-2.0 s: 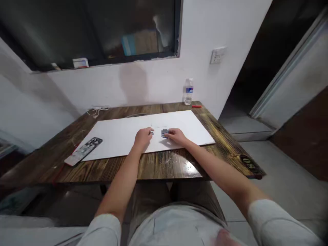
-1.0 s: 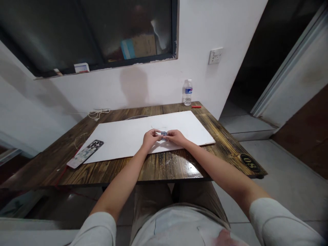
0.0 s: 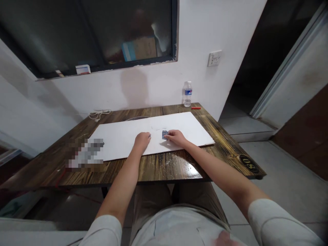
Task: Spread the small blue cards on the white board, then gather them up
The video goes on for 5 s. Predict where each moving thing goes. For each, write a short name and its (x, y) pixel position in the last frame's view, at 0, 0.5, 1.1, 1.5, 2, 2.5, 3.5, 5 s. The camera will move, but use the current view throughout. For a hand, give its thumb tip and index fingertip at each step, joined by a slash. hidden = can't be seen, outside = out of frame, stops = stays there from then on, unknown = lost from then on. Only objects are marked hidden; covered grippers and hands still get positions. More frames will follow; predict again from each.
small blue card: hidden (149, 138) (150, 137) (148, 135) (153, 131) (160, 135) hidden hidden
left hand: (150, 138)/(151, 138) (148, 141)/(152, 139) (149, 140)/(152, 138) (149, 137)/(150, 138) (156, 132)/(155, 133) (162, 138)/(161, 135) (162, 139)/(159, 133) (158, 137)/(158, 139)

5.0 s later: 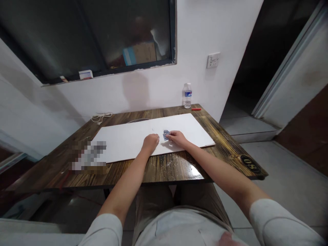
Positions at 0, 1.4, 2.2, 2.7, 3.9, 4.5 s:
bunch of small blue cards: (166, 135) (170, 134) (169, 136) (173, 130) (171, 134) (169, 133)
small blue card: hidden hidden hidden hidden (165, 140) (163, 134)
left hand: (159, 138)/(159, 141) (161, 139)/(163, 135) (162, 141)/(163, 139) (163, 142)/(165, 144) (162, 140)/(163, 141) (161, 137)/(161, 136)
right hand: (165, 136)/(169, 140) (171, 136)/(168, 132) (171, 137)/(170, 139) (172, 132)/(173, 133) (171, 135)/(171, 136) (169, 134)/(171, 138)

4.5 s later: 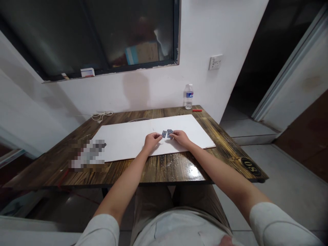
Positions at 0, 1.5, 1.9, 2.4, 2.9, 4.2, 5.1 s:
bunch of small blue cards: (170, 133) (168, 134) (168, 135) (168, 135) (168, 135) (166, 138) (167, 139)
right hand: (169, 135)/(171, 139) (169, 135)/(170, 138) (169, 135)/(170, 138) (169, 135)/(170, 139) (169, 136)/(170, 139) (166, 140)/(168, 142) (167, 141)/(168, 143)

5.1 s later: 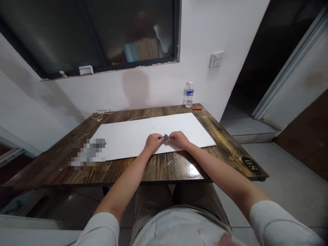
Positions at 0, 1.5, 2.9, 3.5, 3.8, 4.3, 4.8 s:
small blue card: hidden hidden (155, 137) (162, 138) (162, 135) hidden hidden
left hand: (164, 139)/(165, 139) (161, 136)/(158, 131) (157, 139)/(157, 137) (161, 139)/(162, 136) (162, 136)/(161, 134) (164, 139)/(163, 133) (166, 139)/(165, 135)

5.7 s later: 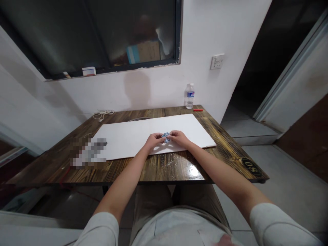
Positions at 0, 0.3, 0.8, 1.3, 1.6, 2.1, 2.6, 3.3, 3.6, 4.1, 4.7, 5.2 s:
bunch of small blue cards: (167, 137) (167, 136) (165, 136) (166, 137) (163, 137) (166, 138) (161, 137) (173, 142) (173, 141) (169, 140) (152, 135) (151, 135)
left hand: (167, 139)/(166, 137) (166, 138)/(165, 136) (167, 140)/(165, 136) (168, 140)/(166, 135) (162, 136)/(160, 133) (169, 148)/(171, 141) (156, 137)/(158, 137) (177, 148)/(174, 137) (175, 143)/(173, 140) (171, 141)/(171, 137) (163, 139)/(161, 136) (164, 142)/(170, 141)
right hand: (167, 137)/(170, 139) (167, 135)/(171, 137) (167, 139)/(171, 141) (166, 140)/(168, 140) (168, 135)/(166, 133) (173, 135)/(168, 134) (173, 135)/(169, 134) (173, 133)/(170, 133) stops

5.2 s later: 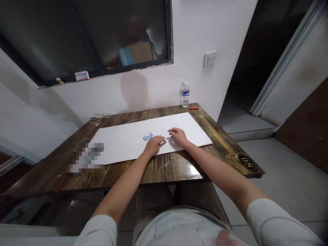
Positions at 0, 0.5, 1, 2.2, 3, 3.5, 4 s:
bunch of small blue cards: (148, 137) (159, 137) (157, 137) (148, 142) (159, 133) (165, 131) (164, 137)
left hand: (161, 143)/(167, 142) (165, 138)/(160, 134) (157, 144)/(157, 140) (159, 149)/(154, 141) (159, 150)/(160, 146) (172, 136)/(164, 129) (167, 141)/(165, 141)
right hand: (171, 133)/(168, 132) (171, 133)/(167, 132) (170, 134)/(166, 133) (176, 128)/(173, 127) stops

